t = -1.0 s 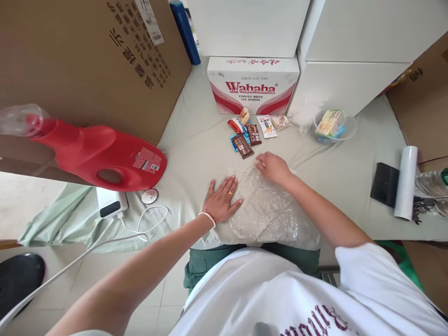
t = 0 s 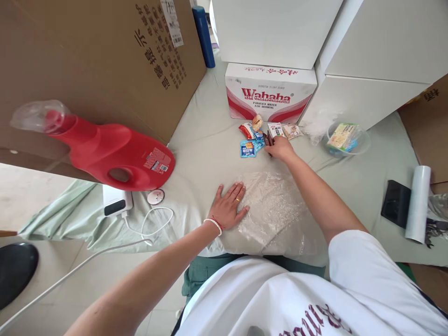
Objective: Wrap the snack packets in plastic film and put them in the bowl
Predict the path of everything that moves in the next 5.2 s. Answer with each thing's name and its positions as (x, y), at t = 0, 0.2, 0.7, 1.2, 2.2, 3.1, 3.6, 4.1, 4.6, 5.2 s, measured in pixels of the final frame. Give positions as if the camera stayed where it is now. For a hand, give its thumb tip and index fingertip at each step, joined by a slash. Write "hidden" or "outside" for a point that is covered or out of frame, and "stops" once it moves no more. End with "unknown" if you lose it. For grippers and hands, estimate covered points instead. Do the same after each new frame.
brown snack packets: (269, 139) (282, 158) (273, 157) (271, 195) (264, 203) (269, 208) (273, 208) (273, 208) (273, 209) (271, 206)
clear plastic film sheet: (270, 211) (270, 211) (270, 211) (270, 211) (270, 211) (270, 211) (271, 214) (274, 199) (269, 201) (271, 204)
left hand: (247, 207)/(246, 187) (246, 206)/(246, 186) (247, 207)/(247, 186) (252, 214)/(246, 187) (245, 228)/(249, 189) (244, 221)/(246, 191) (239, 236)/(242, 228) (227, 193)/(227, 187) (263, 218)/(272, 207) (247, 179)/(242, 181)
right hand: (266, 149)/(270, 146) (282, 160)/(286, 157) (269, 164)/(278, 157) (280, 200)/(274, 191) (274, 211)/(270, 201) (275, 217)/(272, 199) (295, 248)/(285, 245) (290, 184)/(287, 177) (275, 202)/(266, 196) (278, 219)/(261, 212)

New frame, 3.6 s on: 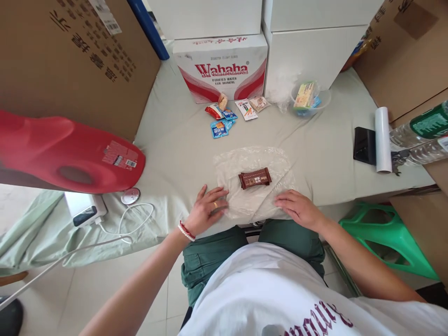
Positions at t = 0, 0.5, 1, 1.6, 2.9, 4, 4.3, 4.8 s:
brown snack packets: (255, 178) (255, 178) (254, 178) (252, 176) (242, 174) (317, 97) stops
clear plastic film sheet: (253, 183) (252, 169) (249, 172) (252, 175) (242, 173) (317, 97) stops
left hand: (225, 210)/(228, 205) (203, 172)/(202, 167) (246, 189)/(254, 178) (222, 156)/(220, 162) (248, 193)/(253, 187) (211, 204)/(214, 196) stops
right hand: (281, 207)/(272, 208) (265, 151)/(262, 146) (254, 169)/(245, 168) (261, 186)/(244, 185) (246, 169)/(245, 171) (327, 82)/(322, 87) (323, 81)/(321, 87) (276, 101)/(273, 103)

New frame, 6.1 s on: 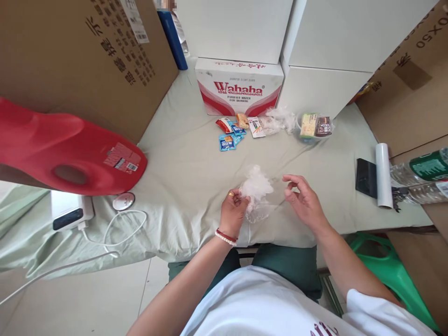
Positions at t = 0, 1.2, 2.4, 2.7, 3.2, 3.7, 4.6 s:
clear plastic film sheet: (256, 191) (198, 213) (203, 216) (208, 216) (210, 212) (210, 212) (238, 205)
crumpled plastic film: hidden (240, 207) (240, 207) (240, 207) (289, 104) (285, 115) (288, 113)
crumpled plastic film: hidden (297, 144) (283, 120) (279, 118) hidden hidden hidden
left hand: (251, 196)/(243, 193) (174, 213)/(177, 226) (186, 216)/(185, 231) (180, 220)/(186, 230) (183, 217)/(186, 223) (181, 217)/(182, 216) (231, 221)/(224, 213)
right hand: (283, 191)/(281, 179) (295, 144)/(298, 145) (282, 102)/(290, 113) (253, 169)/(250, 162) (285, 112)/(285, 107) (279, 120)/(282, 120) (245, 215)/(252, 195)

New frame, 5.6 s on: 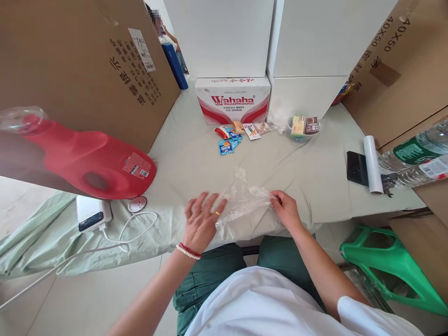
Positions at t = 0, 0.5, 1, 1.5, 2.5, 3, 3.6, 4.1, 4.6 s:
blue snack packets: (228, 146) (228, 146) (228, 146) (228, 146) (228, 146) (228, 146) (229, 146) (219, 143) (256, 137)
clear plastic film sheet: (244, 201) (256, 197) (250, 194) (245, 190) (249, 190) (245, 186) stops
left hand: (209, 214)/(224, 200) (239, 218)/(232, 191) (232, 209)/(230, 192) (226, 196)/(225, 182) (224, 190)/(219, 176) stops
right hand: (272, 197)/(268, 196) (291, 193)/(289, 199) (267, 170)/(267, 171) (256, 210)/(251, 192) (273, 184)/(269, 181) (228, 136)/(233, 130) (231, 142)/(238, 143) (224, 147)/(231, 137) (257, 141)/(259, 133)

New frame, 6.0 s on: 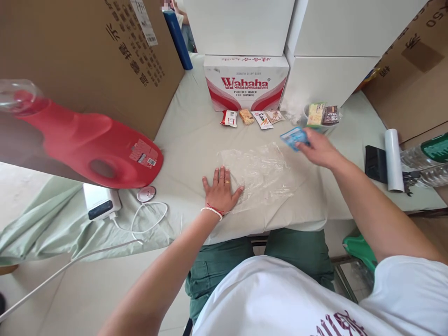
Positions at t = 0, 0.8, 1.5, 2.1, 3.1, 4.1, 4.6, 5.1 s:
blue snack packets: (294, 138) (268, 167) (252, 176) (253, 175) (253, 174) (249, 175) (253, 173) (243, 172)
clear plastic film sheet: (255, 179) (255, 179) (255, 179) (253, 181) (249, 167) (258, 173) (265, 173) (243, 173)
left hand: (241, 186)/(228, 170) (239, 187)/(227, 171) (235, 184)/(229, 171) (227, 214)/(232, 193) (238, 187)/(248, 177) (235, 175)/(234, 175) (258, 189)/(261, 175) (256, 195)/(257, 183)
right hand: (294, 149)/(294, 144) (272, 172)/(267, 165) (256, 178)/(243, 167) (284, 200)/(278, 200) (249, 154)/(244, 140) (258, 183)/(248, 184) (281, 172)/(285, 161) (245, 167)/(244, 168)

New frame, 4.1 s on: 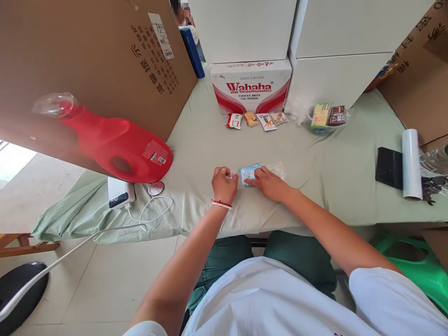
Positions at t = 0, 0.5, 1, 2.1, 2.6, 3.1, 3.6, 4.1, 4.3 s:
blue snack packets: (250, 175) (254, 173) (244, 171) (291, 128) (312, 114) (318, 111) stops
clear plastic film sheet: (259, 174) (266, 173) (244, 172) (291, 128) (312, 114) (318, 111) stops
crumpled plastic film: (298, 110) (298, 110) (298, 110) (298, 110) (298, 110) (283, 103) (262, 183) (258, 187) (258, 197)
left hand: (236, 174)/(235, 174) (258, 189)/(262, 175) (256, 194)/(258, 183) (224, 207)/(228, 198) (224, 207)/(228, 197) (224, 207)/(227, 197) (233, 181)/(236, 180) (253, 190)/(247, 192) (257, 195)/(251, 193)
right hand: (258, 182)/(248, 184) (282, 173)/(287, 163) (246, 167)/(245, 167) (299, 122)/(295, 124) (317, 102)/(318, 104) (286, 105)/(286, 102) (270, 177)/(268, 181) (275, 188)/(276, 183) (261, 196)/(266, 185)

